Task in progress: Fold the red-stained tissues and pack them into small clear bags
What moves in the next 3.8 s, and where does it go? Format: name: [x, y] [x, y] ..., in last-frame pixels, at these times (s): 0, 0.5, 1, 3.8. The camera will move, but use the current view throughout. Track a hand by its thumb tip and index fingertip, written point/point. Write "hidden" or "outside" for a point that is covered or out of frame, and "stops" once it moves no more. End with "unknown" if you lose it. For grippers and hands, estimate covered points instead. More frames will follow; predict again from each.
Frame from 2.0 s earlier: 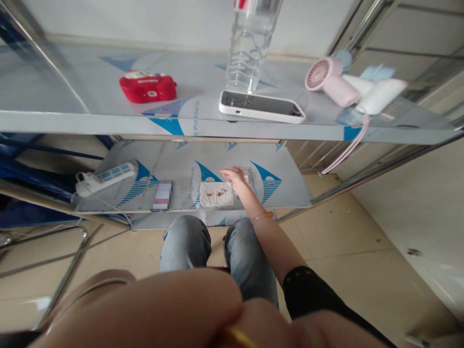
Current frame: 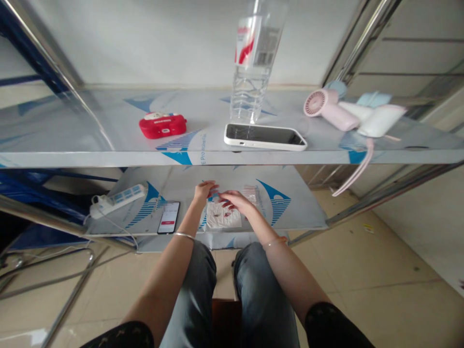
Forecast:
small clear plastic bag: [216, 196] [225, 189] [224, 192] [225, 194]
right hand: [218, 196]/[218, 198] [227, 186]/[227, 188] [228, 193]/[226, 193] [227, 193]/[226, 195]

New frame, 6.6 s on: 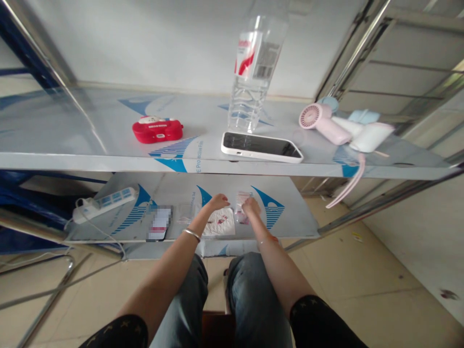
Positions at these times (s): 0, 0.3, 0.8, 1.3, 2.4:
small clear plastic bag: [240, 210] [223, 204] [222, 212] [222, 209] [220, 206]
left hand: [228, 206]/[228, 203] [222, 203]/[225, 200] [217, 213]/[220, 209] [221, 204]/[223, 205] [216, 199]/[219, 195]
right hand: [240, 206]/[240, 205] [222, 208]/[222, 207] [224, 212]/[223, 215] [226, 207]/[224, 210] [222, 201]/[221, 206]

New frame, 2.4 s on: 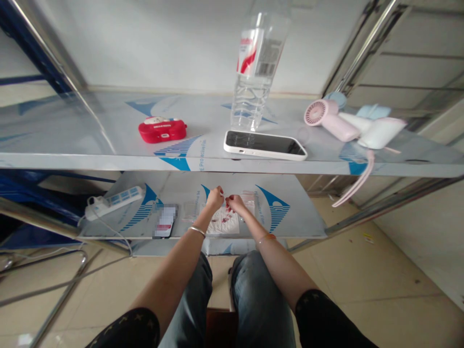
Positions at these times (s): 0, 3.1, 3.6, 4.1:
small clear plastic bag: [224, 205] [244, 198] [240, 201] [222, 202]
left hand: [220, 198]/[223, 193] [212, 207]/[215, 210] [218, 203]/[217, 207] [224, 191]/[223, 196]
right hand: [226, 200]/[225, 205] [232, 190]/[247, 185] [234, 200]/[235, 194] [222, 207]/[219, 203]

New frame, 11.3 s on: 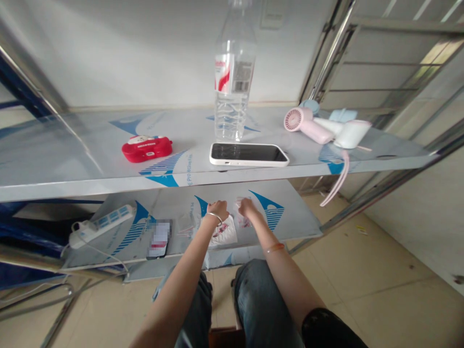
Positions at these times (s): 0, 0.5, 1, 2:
left hand: [227, 213]/[228, 210] [220, 205]/[224, 204] [220, 206]/[222, 211] [212, 203]/[215, 202]

